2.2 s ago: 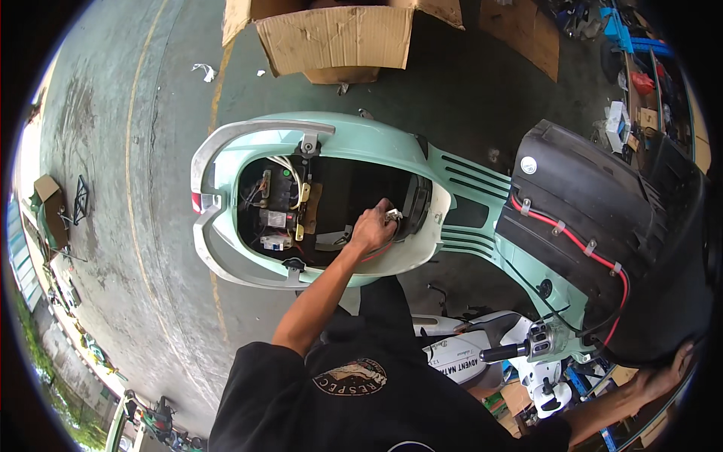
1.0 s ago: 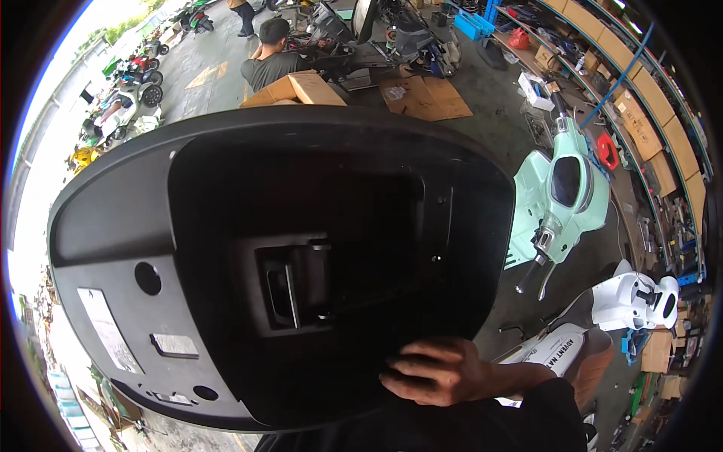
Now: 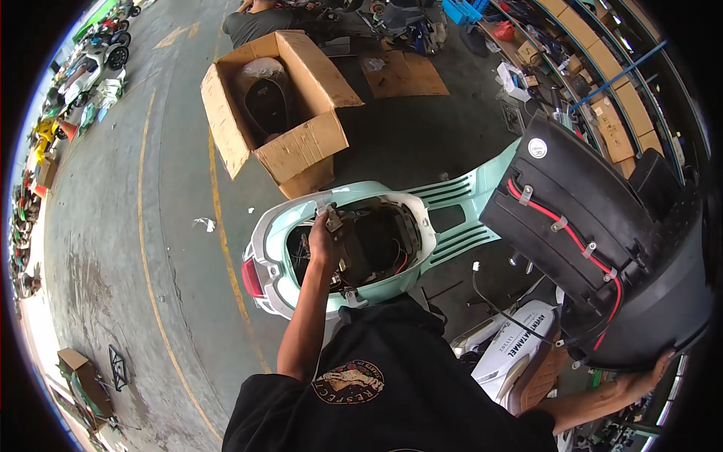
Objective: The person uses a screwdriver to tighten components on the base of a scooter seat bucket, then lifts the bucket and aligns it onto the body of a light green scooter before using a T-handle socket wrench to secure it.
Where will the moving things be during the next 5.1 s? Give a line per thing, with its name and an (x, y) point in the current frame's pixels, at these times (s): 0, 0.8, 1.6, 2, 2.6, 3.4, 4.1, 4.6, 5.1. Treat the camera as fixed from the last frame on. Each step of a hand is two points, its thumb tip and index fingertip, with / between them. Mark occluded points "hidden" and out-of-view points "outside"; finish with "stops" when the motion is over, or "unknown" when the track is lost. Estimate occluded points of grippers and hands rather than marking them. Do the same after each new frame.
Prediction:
black plastic scooter seat bucket: (604, 249) (569, 395) (539, 350) (515, 340) (497, 342) (505, 332) (567, 337) (565, 277) (480, 162)
small metal seat latch: (333, 220) (353, 240) (350, 247) (367, 255) hidden hidden hidden hidden hidden
left hand: (326, 211)/(338, 208) (353, 235)/(357, 235) (351, 241)/(353, 243) (369, 255)/(368, 256) (405, 214)/(393, 211) (398, 223)/(394, 222) (393, 267)/(393, 270) (389, 270)/(397, 266) (393, 282)/(401, 279)
right hand: (672, 352)/(670, 338) (602, 451)/(603, 449) (576, 362)/(576, 375) (551, 344)/(550, 352) (521, 349)/(520, 358) (524, 328)/(523, 338) (599, 369)/(590, 378) (608, 362)/(611, 371) (583, 228)/(592, 211)

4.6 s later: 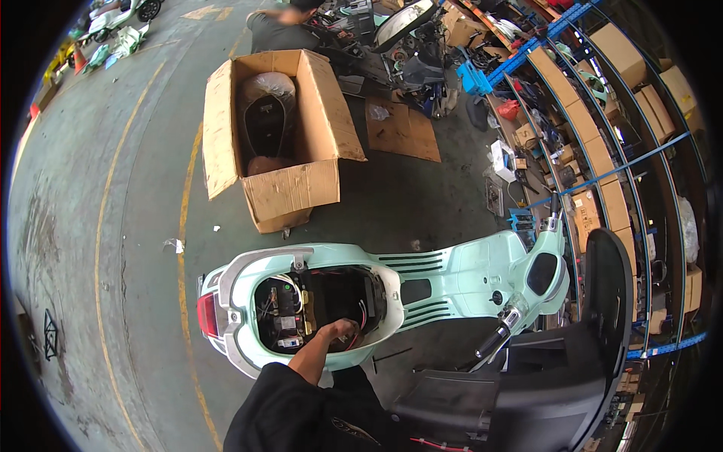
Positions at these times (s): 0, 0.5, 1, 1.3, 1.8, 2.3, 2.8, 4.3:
black plastic scooter seat bucket: (531, 379) (489, 284) (400, 241) (381, 240) (399, 243) (364, 252) (332, 267) (397, 277)
left hand: (351, 336)/(359, 334) (353, 350)/(362, 348) (350, 353)/(363, 344) (346, 354)/(359, 342) (338, 351)/(355, 341) (337, 353)/(353, 345) (336, 352)/(350, 346) (335, 356)/(350, 350)
right hand: (560, 448)/outside (567, 357)/(576, 341) (463, 284)/(466, 270) (435, 282)/(441, 271) (456, 274)/(460, 264) (420, 299)/(426, 290) (392, 324)/(397, 318) (426, 319)/(430, 319)

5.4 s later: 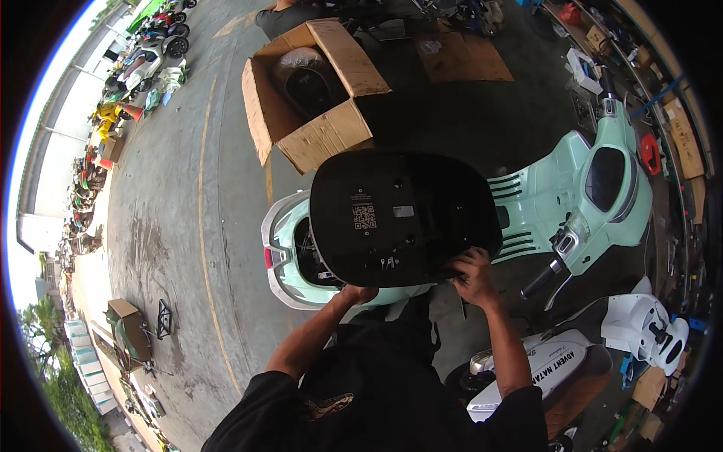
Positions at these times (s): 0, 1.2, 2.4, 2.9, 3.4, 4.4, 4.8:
black plastic scooter seat bucket: (403, 219) (374, 221) (368, 230) stops
left hand: (374, 283)/(382, 275) (372, 290)/(382, 282) (395, 290)/(403, 289) (400, 294)/(405, 275) (397, 296)/(405, 286) (406, 294)/(400, 300) (402, 284)/(403, 289)
right hand: (448, 277)/(447, 268) (397, 271)/(399, 265) (433, 275)/(440, 267) (418, 290)/(418, 287) (424, 282)/(418, 282) (421, 289)/(420, 288) (421, 296)/(426, 290)

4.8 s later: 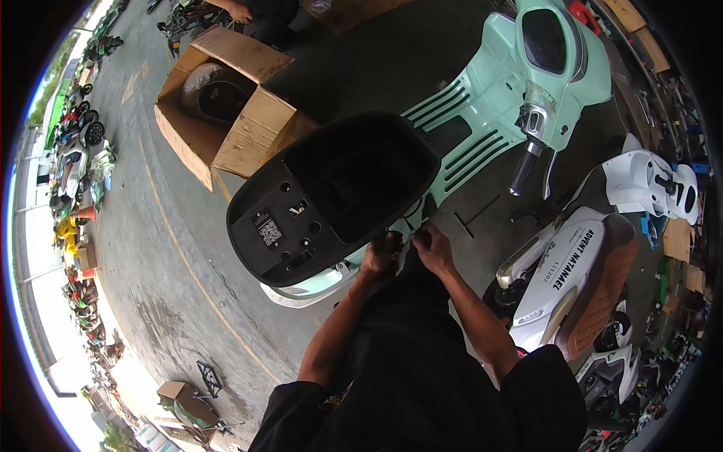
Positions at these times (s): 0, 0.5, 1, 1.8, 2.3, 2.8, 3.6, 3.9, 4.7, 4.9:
small metal seat latch: hidden hidden hidden (426, 232) (412, 225) (411, 231) (410, 229) (423, 219) (421, 227) (414, 226)
left hand: (392, 234)/(397, 238) (386, 231)/(394, 231) (385, 229)/(390, 226) (395, 257)/(398, 242) (398, 261)/(397, 234) (401, 247)/(403, 235) (401, 259)/(402, 232) (389, 255)/(392, 240) (397, 245)/(401, 244) (397, 242)/(399, 244)
right hand: (416, 237)/(419, 228) (395, 243)/(399, 237) (398, 252)/(402, 241) (431, 239)/(430, 234) (412, 249)/(412, 233) (412, 247)/(413, 243) (409, 237)/(411, 232) (419, 230)/(422, 226) (421, 240)/(426, 226) (415, 236)/(418, 219)

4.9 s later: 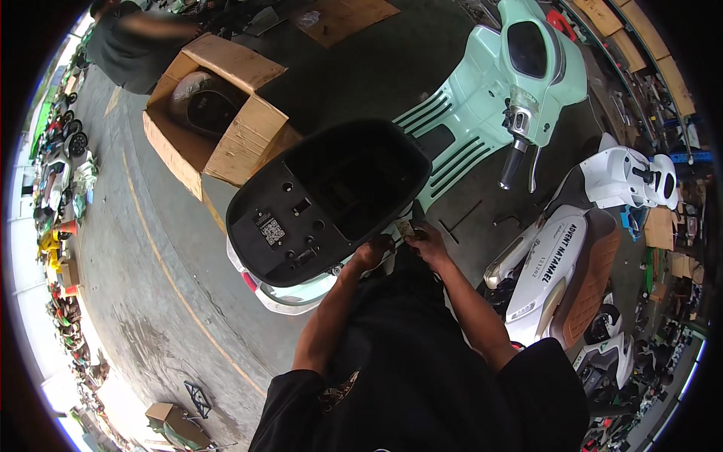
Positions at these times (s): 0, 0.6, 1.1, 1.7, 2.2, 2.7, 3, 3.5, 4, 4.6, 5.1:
small metal seat latch: (406, 228) (401, 231) (401, 232) (417, 231) (398, 235) (389, 232) (384, 233) stops
left hand: (389, 245)/(391, 247) (390, 249)/(393, 248) (393, 249)/(394, 246) (366, 250)/(367, 246) (398, 250)/(389, 236) (389, 245)/(381, 243) (387, 244)/(379, 241) stops
right hand: (406, 238)/(408, 221) (408, 241)/(403, 225) (409, 239)/(406, 226) (416, 240)/(413, 231) (405, 244)/(402, 241) (404, 225)/(412, 213) (407, 221)/(409, 208) (411, 216)/(415, 208) (417, 217)/(417, 212) (396, 233)/(396, 232) (394, 232)/(392, 233)

